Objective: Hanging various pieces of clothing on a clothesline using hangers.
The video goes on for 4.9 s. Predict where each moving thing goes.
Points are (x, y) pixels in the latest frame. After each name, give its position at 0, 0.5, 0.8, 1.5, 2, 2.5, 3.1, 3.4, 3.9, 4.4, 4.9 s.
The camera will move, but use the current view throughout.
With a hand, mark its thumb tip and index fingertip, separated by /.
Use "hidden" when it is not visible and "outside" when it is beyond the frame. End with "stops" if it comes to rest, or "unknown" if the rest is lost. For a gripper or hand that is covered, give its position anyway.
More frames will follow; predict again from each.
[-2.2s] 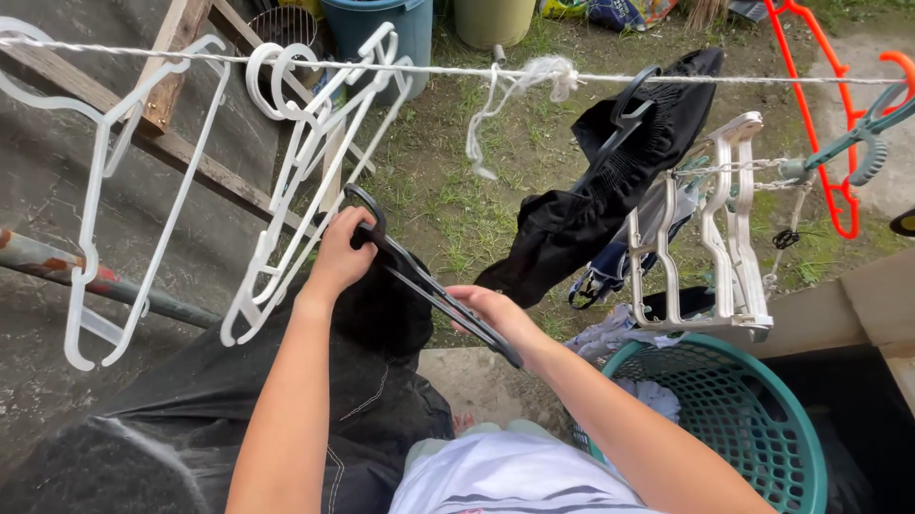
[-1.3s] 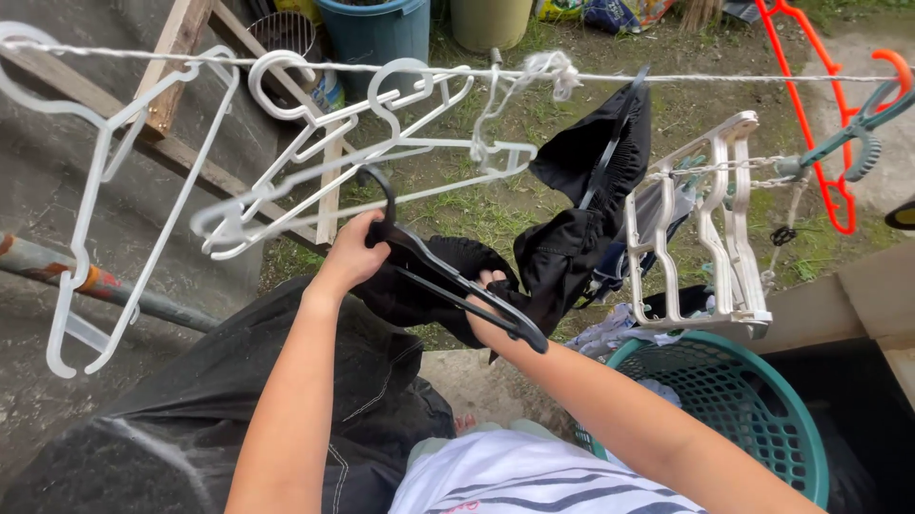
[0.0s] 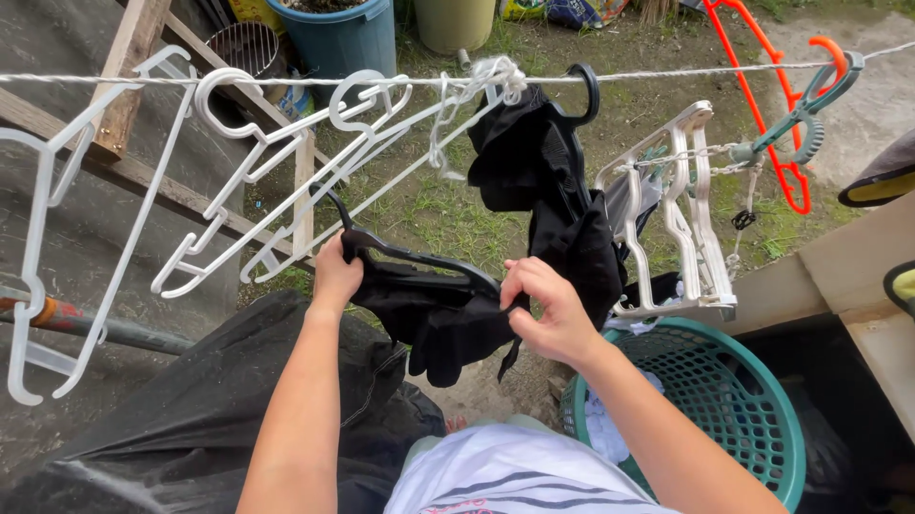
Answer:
black plastic hanger: (393, 257) (375, 245) (384, 245) (406, 265) (380, 262) (374, 266) (394, 242) (407, 250) (449, 272) (515, 275) (497, 287)
black shorts: (436, 317) (421, 322) (432, 324) (433, 296) (401, 307) (396, 284) (416, 275) (442, 280) (473, 320) (522, 315) (545, 331)
translucent white hanger: (365, 157) (365, 157) (365, 157) (365, 157) (365, 157) (365, 157) (365, 157) (365, 157) (365, 157) (365, 157) (434, 166)
left hand: (356, 257)/(358, 234) (340, 266)/(340, 247) (336, 270)/(339, 240) (366, 264)/(365, 252) (326, 260)/(323, 246) (326, 263)/(325, 243) (352, 241)/(351, 223) (377, 249)/(381, 231) (430, 263)/(424, 231) (422, 209)/(428, 198) (378, 173)/(396, 166)
right hand: (515, 315)/(511, 307) (495, 308)/(501, 308) (480, 263)/(482, 255) (518, 240)/(511, 240) (477, 267)/(474, 254) (494, 261)/(495, 250) (494, 253)/(488, 239) (466, 234)/(468, 211) (497, 309)/(488, 286) (554, 316)/(540, 292) (558, 317)/(534, 289)

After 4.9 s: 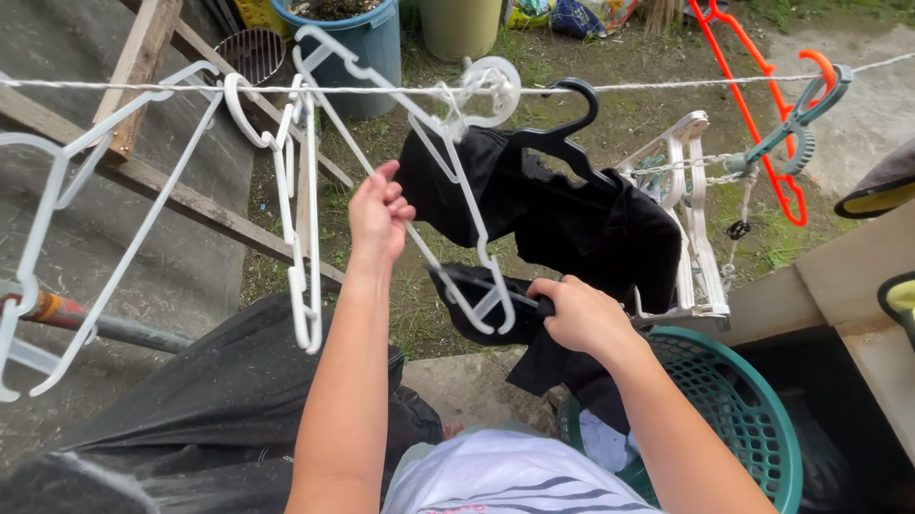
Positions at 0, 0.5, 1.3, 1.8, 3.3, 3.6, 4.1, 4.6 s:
black plastic hanger: (493, 290) (493, 302) (467, 218) (339, 162) (468, 192) stops
black shorts: (536, 336) (529, 338) (486, 275) (365, 238) (473, 249) stops
translucent white hanger: (422, 171) (360, 174) (279, 190) (218, 232) (368, 195) (375, 183) (371, 204) (383, 229)
pair of white hangers: (193, 214) (193, 214) (193, 214) (193, 214) (193, 214) (193, 214) (48, 262) (131, 208)
left hand: (378, 175)/(396, 169) (337, 149)/(358, 147) (247, 170)/(273, 170) (218, 215)/(237, 216) (297, 179)/(316, 183) (267, 137)/(247, 124) (92, 155)/(100, 140) (314, 206)/(324, 206)
right hand: (555, 321)/(531, 293) (579, 326)/(544, 301) (518, 276)/(505, 242) (372, 223)/(369, 190) (431, 255)/(429, 200) (426, 260)/(421, 206) (382, 214)/(381, 176) (438, 227)/(440, 196)

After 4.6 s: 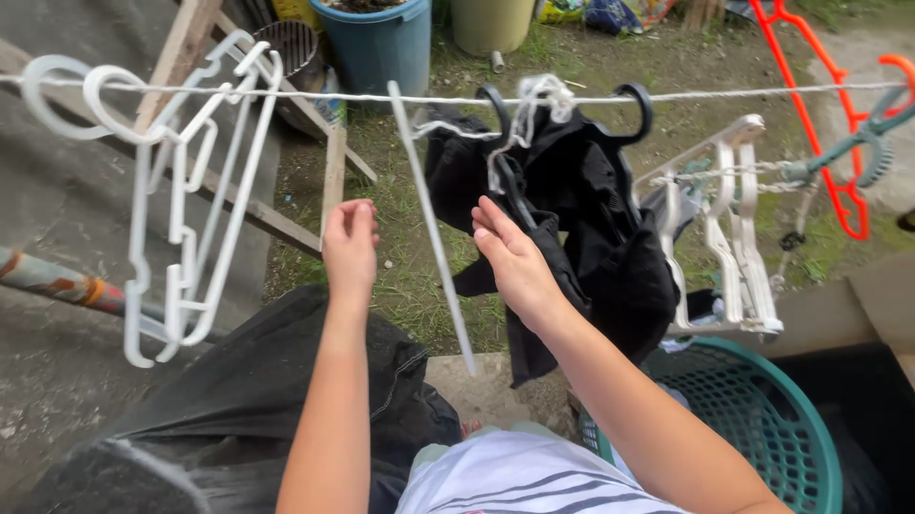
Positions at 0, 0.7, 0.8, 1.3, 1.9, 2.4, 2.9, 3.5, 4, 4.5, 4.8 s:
small lavender tank top: hidden hidden hidden (662, 426) (662, 426) (655, 424) (649, 410) (815, 424) (835, 392) (807, 372) (798, 375)
left hand: (361, 204)/(370, 204) (721, 387)/(722, 384) (721, 409)/(725, 405) (643, 416)/(652, 405) (644, 423)/(653, 418) (651, 434)/(657, 424) (650, 437)/(654, 427) (744, 424)/(740, 402) (752, 325)/(764, 316) (725, 290)/(749, 306) (751, 325)/(786, 314)
right hand: (483, 230)/(485, 199) (702, 398)/(682, 395) (705, 418)/(692, 417) (634, 468)/(635, 457) (645, 462)/(646, 463) (639, 445)/(650, 435) (612, 411)/(623, 405) (766, 421)/(764, 417) (858, 372)/(850, 389) (876, 336)/(848, 341) (857, 337)/(839, 309)

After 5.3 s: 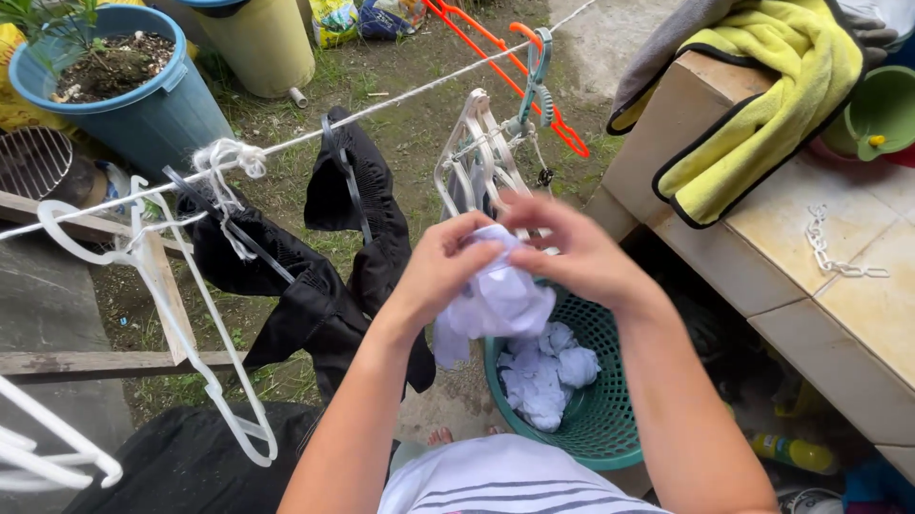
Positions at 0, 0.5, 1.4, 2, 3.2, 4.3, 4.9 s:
translucent white hanger: (172, 307) (172, 307) (172, 307) (172, 307) (161, 263) (188, 297) (443, 314)
small lavender tank top: (493, 293) (517, 284) (497, 276) (466, 326) (224, 416) (291, 500) (326, 374)
left hand: (496, 250)/(502, 242) (517, 306)/(493, 273) (424, 251)/(425, 241) (433, 266)/(427, 265) (186, 360)/(192, 355) (354, 425)/(357, 423) (318, 371)/(307, 348)
right hand: (519, 246)/(503, 216) (519, 221)/(511, 232) (571, 208)/(558, 209) (536, 226)/(535, 231) (194, 333)/(194, 291) (235, 319)/(226, 332) (529, 293)/(519, 311)

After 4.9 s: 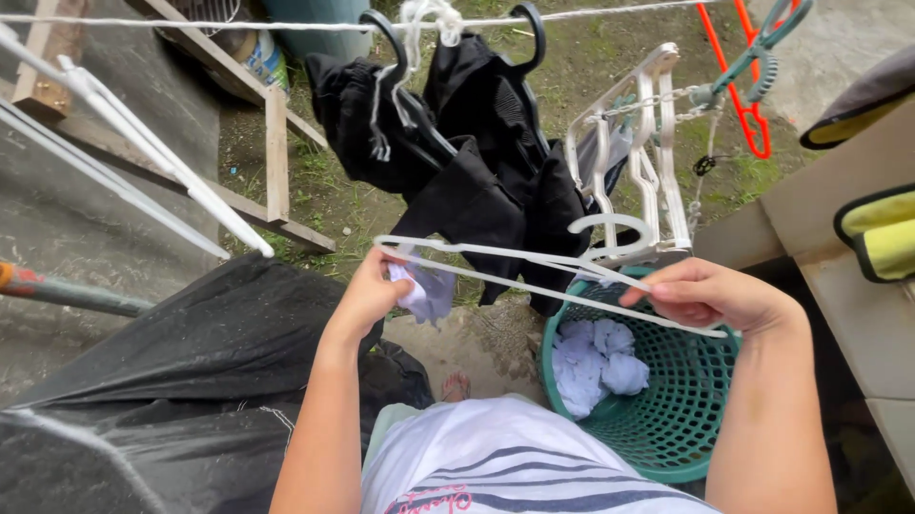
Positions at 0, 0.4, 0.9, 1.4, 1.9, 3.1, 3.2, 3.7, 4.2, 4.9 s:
translucent white hanger: (550, 278) (582, 297) (486, 290) (491, 274) (477, 276) (463, 270) (445, 254) (244, 162) (65, 112) outside
pair of white hangers: (136, 157) (136, 157) (136, 157) (136, 157) (136, 157) (136, 157) (136, 157) (136, 157) (23, 114) outside
small lavender tank top: (425, 290) (418, 295) (456, 330) (438, 302) (484, 310) (461, 304) (440, 306) (219, 228) (166, 215) (87, 171)
left hand: (409, 284)/(405, 259) (400, 284)/(396, 254) (446, 289)/(441, 280) (434, 277)/(432, 272) (383, 281)/(385, 269) (409, 256)/(388, 227) (393, 244)/(360, 198) (181, 170)/(80, 123) (89, 161)/(38, 135) outside
right hand: (654, 292)/(630, 306) (677, 305)/(657, 322) (575, 294)/(563, 283) (479, 359)/(449, 306) (603, 330)/(596, 308) (548, 310)/(546, 315) (531, 301)/(525, 309) (318, 191)/(294, 185) (142, 162)/(131, 162) (99, 113)/(89, 96)

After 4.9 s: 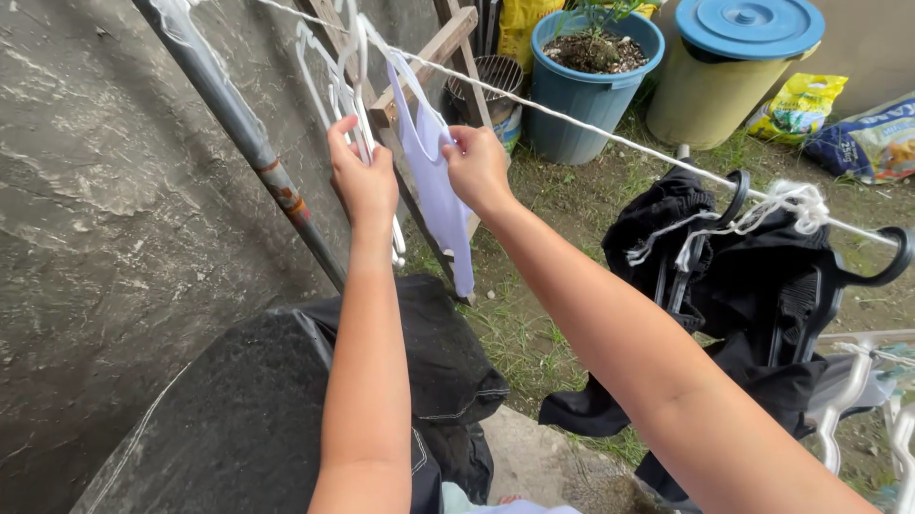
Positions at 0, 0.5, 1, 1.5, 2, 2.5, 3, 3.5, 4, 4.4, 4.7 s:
black plastic hanger: (683, 271) (683, 271) (683, 271) (683, 271) (691, 258) (822, 375) outside outside (747, 432) (736, 383) (546, 279)
black shorts: (650, 278) (650, 278) (650, 278) (650, 278) (665, 291) (750, 436) outside outside (709, 501) (672, 438) (538, 368)
translucent white hanger: (422, 107) (446, 120) (565, 203) (631, 239) stops
pair of white hangers: (355, 128) (380, 146) (437, 228) (563, 243) (566, 235) (575, 233) (572, 214) (566, 216) (484, 183) (301, 167) (249, 158)
small lavender tank top: (436, 186) (454, 198) (535, 249) (613, 246) stops
left hand: (377, 148)/(352, 118) (397, 182)/(364, 151) (481, 246)/(437, 226) (601, 264)/(568, 239) (628, 274)/(575, 233) (628, 262)/(578, 223) (622, 245)/(573, 210) (627, 243)/(572, 211) (532, 229)/(493, 197) (405, 183)/(341, 179) (377, 174)/(296, 168)
right hand: (446, 146)/(446, 133) (464, 159)/(466, 145) (572, 259)/(567, 242) (670, 307)/(721, 274) (679, 311)/(699, 281) (799, 453)/(824, 409) outside outside outside/(805, 494) (783, 489)/(765, 436) (575, 343)/(571, 300)

